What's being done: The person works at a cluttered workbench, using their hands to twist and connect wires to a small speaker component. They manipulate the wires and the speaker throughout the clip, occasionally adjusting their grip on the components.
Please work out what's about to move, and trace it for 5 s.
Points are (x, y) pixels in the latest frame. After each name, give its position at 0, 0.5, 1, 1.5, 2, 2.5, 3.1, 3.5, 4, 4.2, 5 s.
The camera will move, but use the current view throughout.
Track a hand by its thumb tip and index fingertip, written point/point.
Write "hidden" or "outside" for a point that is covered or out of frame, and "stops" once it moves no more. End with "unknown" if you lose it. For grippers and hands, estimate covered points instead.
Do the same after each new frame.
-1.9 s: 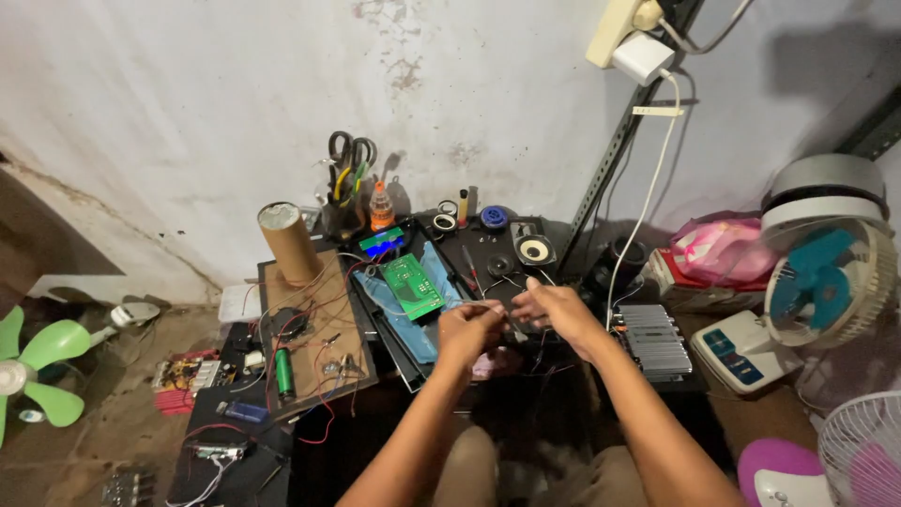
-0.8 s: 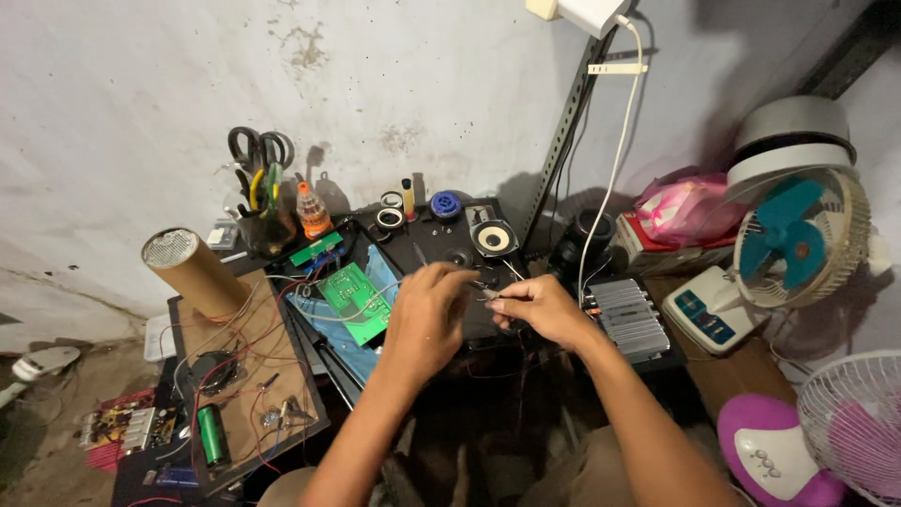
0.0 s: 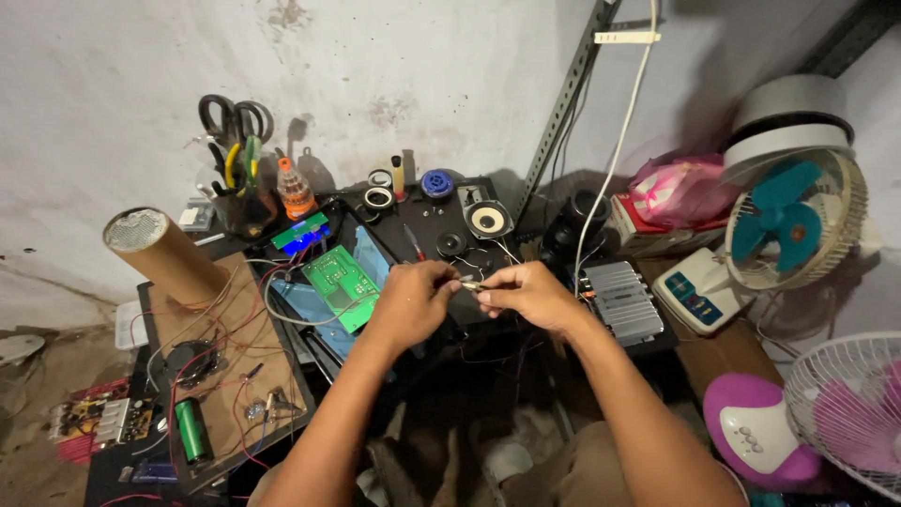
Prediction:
white speaker wire: (508, 252) (508, 252) (508, 252) (508, 252) (508, 252) (516, 257) (510, 257) (513, 243) (514, 255) (512, 256) (521, 234)
left hand: (457, 283)/(459, 281) (460, 290)/(465, 289) (459, 288)/(464, 289) (462, 286)/(468, 280) (463, 290)/(469, 285) (457, 292)/(460, 293) (459, 280)/(462, 286) (470, 272)/(471, 279) (470, 265)/(470, 276) (467, 264)/(467, 275) (481, 275)/(479, 282)
right hand: (479, 300)/(476, 291) (483, 305)/(478, 296) (483, 308)/(478, 300) (487, 305)/(479, 293) (488, 298)/(481, 288) (531, 258)/(524, 249) (521, 268)/(520, 266) (521, 251)/(523, 249) (518, 233)/(516, 239) (517, 232)/(515, 235) (530, 241)/(528, 233)

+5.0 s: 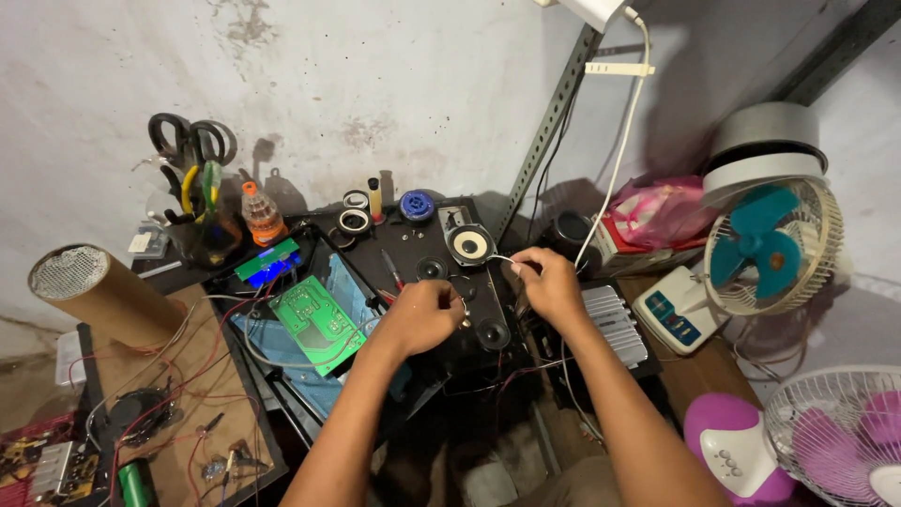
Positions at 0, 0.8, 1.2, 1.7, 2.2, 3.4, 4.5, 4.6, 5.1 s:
grey audio cable with metal plugs: (463, 318) (471, 329) (466, 328) (471, 341) (468, 343) (467, 324) (464, 316) stops
white speaker wire: (504, 259) (485, 275) (495, 286) hidden hidden (491, 278) stops
small round black speaker: (431, 270) (431, 270) (431, 270) (433, 269) (411, 260) stops
left hand: (464, 310)/(462, 316) (477, 300)/(474, 305) (468, 314)/(463, 320) (484, 322)/(471, 327) (477, 328)/(461, 333) (466, 322)/(467, 320) (460, 309)/(462, 314) stops
right hand: (514, 266)/(512, 258) (485, 272)/(486, 259) (489, 277)/(489, 265) (446, 273)/(437, 248) (412, 284)/(401, 248) (485, 291)/(486, 294) (489, 284)/(490, 282) stops

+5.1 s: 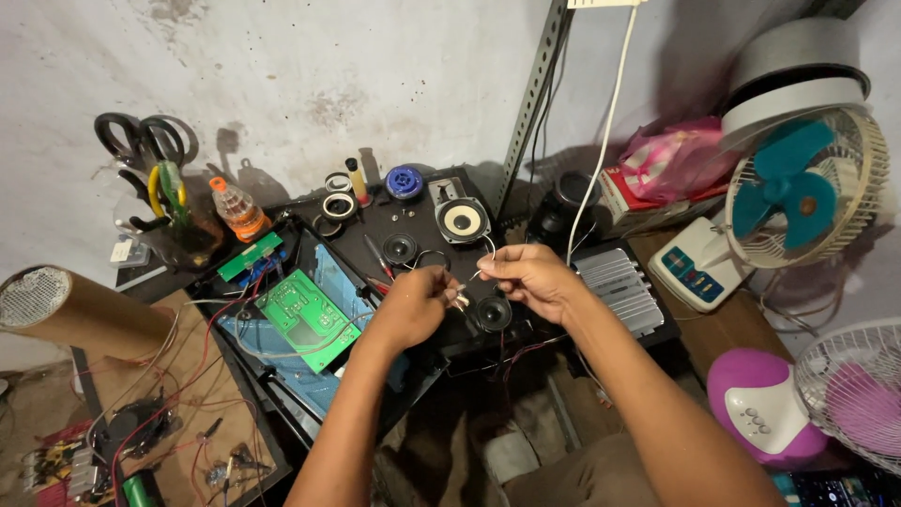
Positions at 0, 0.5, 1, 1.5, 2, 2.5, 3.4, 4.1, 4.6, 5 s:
right hand: (481, 264)/(484, 264) (481, 269)/(482, 264) (481, 269)/(483, 264) (475, 273)/(477, 269) (473, 275)/(473, 267) (476, 282)/(478, 273) (474, 282)/(478, 273) (482, 285)/(482, 275) (480, 270)/(483, 270) (477, 265)/(481, 266)

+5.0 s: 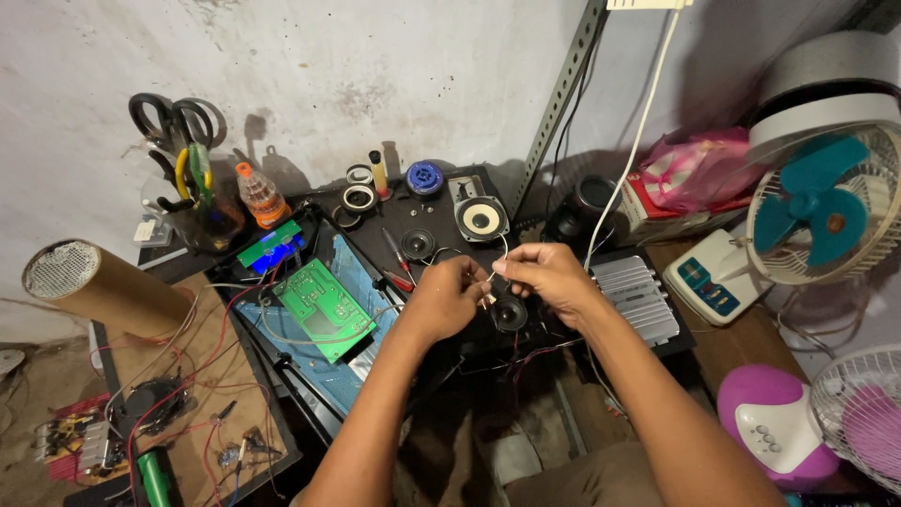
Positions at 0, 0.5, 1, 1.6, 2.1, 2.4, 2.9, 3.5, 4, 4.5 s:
grey audio cable with metal plugs: (487, 299) (484, 295) (486, 298) (485, 298) (486, 302) (485, 343) (319, 359) stops
white speaker wire: (504, 252) (507, 253) (507, 257) (506, 255) (509, 256) (507, 255) (500, 254) (494, 257) (490, 259) (484, 244)
left hand: (488, 288)/(487, 285) (481, 288)/(491, 282) (480, 288)/(491, 264) (480, 287)/(493, 264) (479, 291)/(492, 281) (484, 286)/(491, 275) (493, 277)/(491, 283) (485, 275)/(486, 282) stops
right hand: (495, 264)/(498, 266) (502, 257)/(502, 259) (505, 255)/(504, 257) (505, 251)/(504, 254) (511, 250)/(508, 254) (505, 254)/(505, 255) (496, 257)/(495, 257) (499, 260)/(485, 240) (492, 262)/(486, 261) (492, 251)/(490, 243)

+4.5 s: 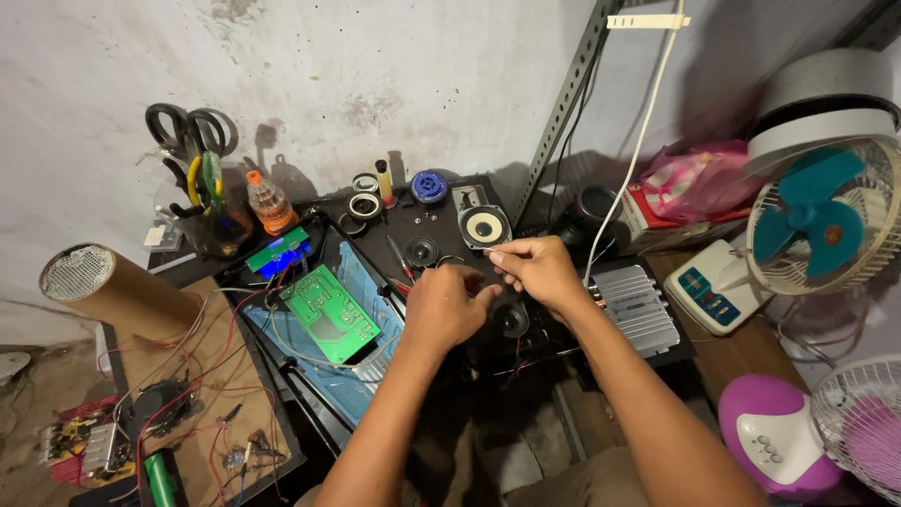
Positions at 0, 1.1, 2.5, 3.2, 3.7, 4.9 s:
grey audio cable with metal plugs: (324, 363) (344, 366) (464, 287) stops
left hand: (492, 291)/(483, 286) (472, 362)/(476, 346) (456, 286)/(458, 281) (456, 284)/(460, 278) (460, 282)/(462, 276) (462, 279)/(464, 277)
right hand: (495, 258)/(493, 250) (499, 247)/(499, 242) (484, 257)/(486, 247) (485, 266)/(484, 253) stops

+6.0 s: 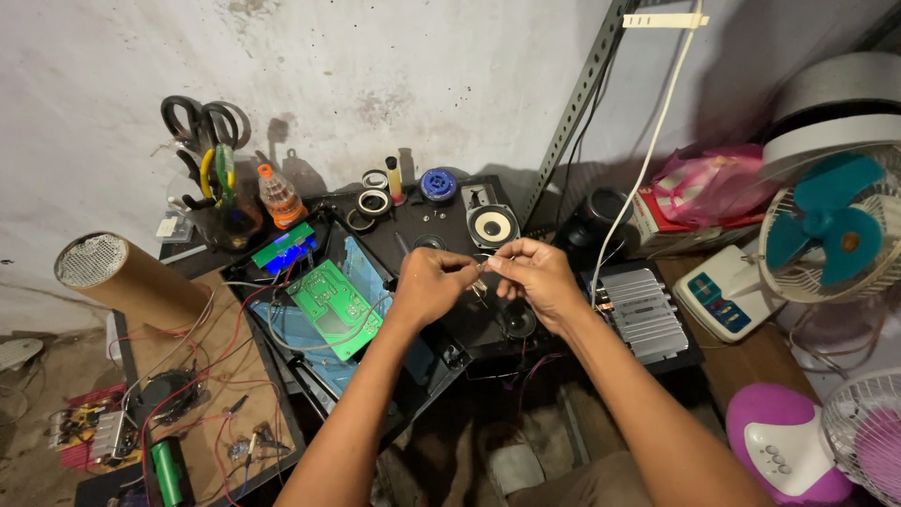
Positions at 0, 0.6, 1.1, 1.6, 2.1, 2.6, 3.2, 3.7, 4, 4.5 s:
left hand: (470, 274)/(477, 269) (473, 276)/(480, 267) (480, 272)/(483, 264) (483, 275)/(486, 257) (482, 275)/(482, 251) (482, 273)/(481, 251) (479, 269)/(459, 228) (479, 268)/(468, 226) stops

